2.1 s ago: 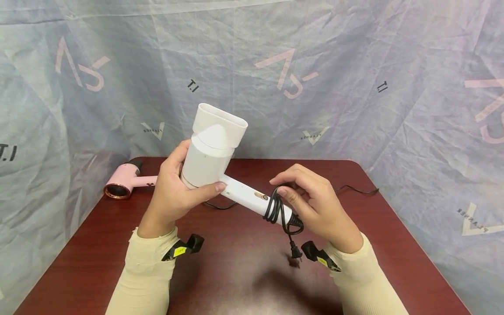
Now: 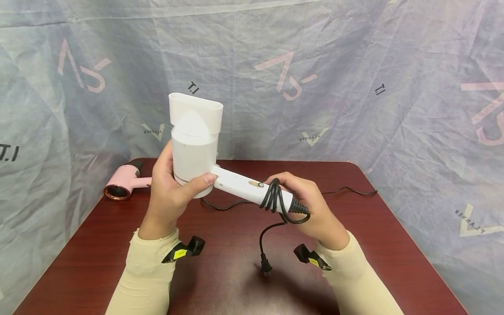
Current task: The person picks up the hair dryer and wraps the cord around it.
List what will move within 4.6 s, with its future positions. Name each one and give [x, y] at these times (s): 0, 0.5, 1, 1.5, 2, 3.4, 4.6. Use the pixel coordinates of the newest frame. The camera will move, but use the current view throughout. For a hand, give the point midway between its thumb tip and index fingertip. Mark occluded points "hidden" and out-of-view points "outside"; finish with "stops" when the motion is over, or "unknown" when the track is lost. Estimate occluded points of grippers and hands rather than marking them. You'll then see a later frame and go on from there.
white hair dryer: [202, 157] [203, 157] [201, 155] [196, 151] [188, 149] [185, 147] [195, 150]
black power cord of the white hair dryer: [273, 198] [275, 194] [275, 184] [271, 173] [262, 163] [255, 153] [260, 163]
left hand: [206, 158] [206, 156] [205, 153] [199, 148] [192, 144] [188, 143] [197, 145]
right hand: [271, 195] [263, 193] [264, 199] [260, 194] [258, 194] [260, 201] [276, 186]

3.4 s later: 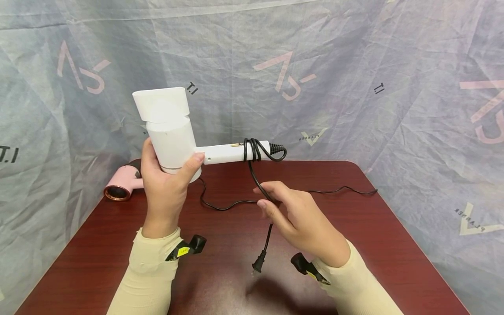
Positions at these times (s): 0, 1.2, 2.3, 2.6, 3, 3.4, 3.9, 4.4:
white hair dryer: [183, 147] [193, 150] [203, 156] [205, 158] [207, 162] stops
black power cord of the white hair dryer: [253, 153] [258, 162] [266, 177] [267, 182] [269, 190] [269, 194] [270, 199] [270, 203]
left hand: [186, 143] [195, 145] [205, 153] [206, 154] [209, 158] stops
right hand: [258, 200] [274, 186] [280, 183] [281, 183] [282, 184] [279, 183] stops

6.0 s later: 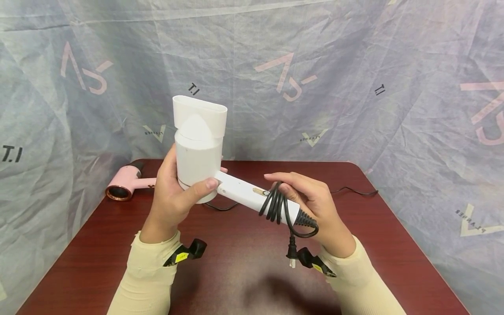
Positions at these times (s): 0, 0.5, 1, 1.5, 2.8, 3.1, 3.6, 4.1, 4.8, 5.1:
white hair dryer: [206, 161] [204, 158] [199, 156] [188, 152] [168, 142] [171, 143] [178, 146] [185, 148] [196, 152] [198, 154]
black power cord of the white hair dryer: [276, 204] [277, 197] [273, 188] [266, 173] [243, 144] [246, 145] [251, 149] [256, 157] [264, 169] [266, 173]
left hand: [210, 162] [209, 159] [203, 154] [192, 148] [173, 139] [175, 140] [182, 141] [188, 143] [199, 148] [200, 150]
right hand: [274, 183] [270, 187] [264, 192] [262, 204] [256, 208] [258, 209] [263, 205] [269, 200] [281, 192] [286, 189]

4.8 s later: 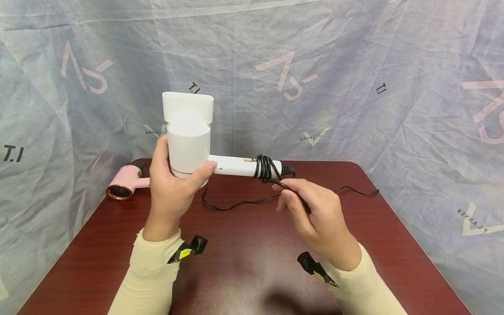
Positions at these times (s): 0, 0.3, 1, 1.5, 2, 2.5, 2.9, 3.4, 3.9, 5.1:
white hair dryer: [196, 151] [198, 154] [203, 158] [203, 161] [203, 164] [202, 166] [202, 167] [202, 165] [200, 159] [189, 151]
black power cord of the white hair dryer: [265, 169] [267, 173] [271, 187] [271, 194] [271, 199] [270, 208] [270, 213] [272, 213] [272, 206] [271, 169]
left hand: [199, 148] [201, 149] [206, 156] [205, 158] [205, 160] [205, 163] [206, 165] [205, 164] [202, 160] [194, 147]
right hand: [281, 191] [286, 189] [289, 190] [287, 191] [285, 192] [283, 194] [282, 192] [281, 191] [275, 187] [283, 173]

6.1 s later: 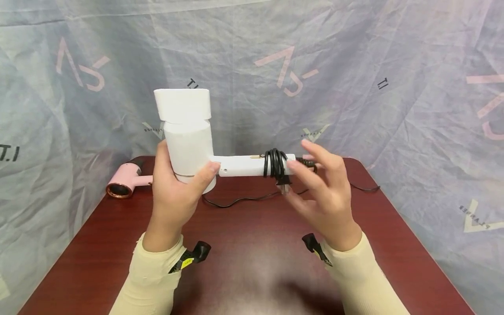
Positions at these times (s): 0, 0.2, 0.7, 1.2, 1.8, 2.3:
white hair dryer: [198, 152] [210, 157] [214, 159] [213, 160] [215, 162] [245, 141]
black power cord of the white hair dryer: [276, 164] [278, 178] [276, 187] [274, 190] [271, 195] [288, 182]
left hand: [202, 150] [210, 155] [213, 155] [211, 157] [215, 159] [229, 159]
right hand: [288, 171] [274, 182] [264, 197] [261, 200] [256, 207] [269, 191]

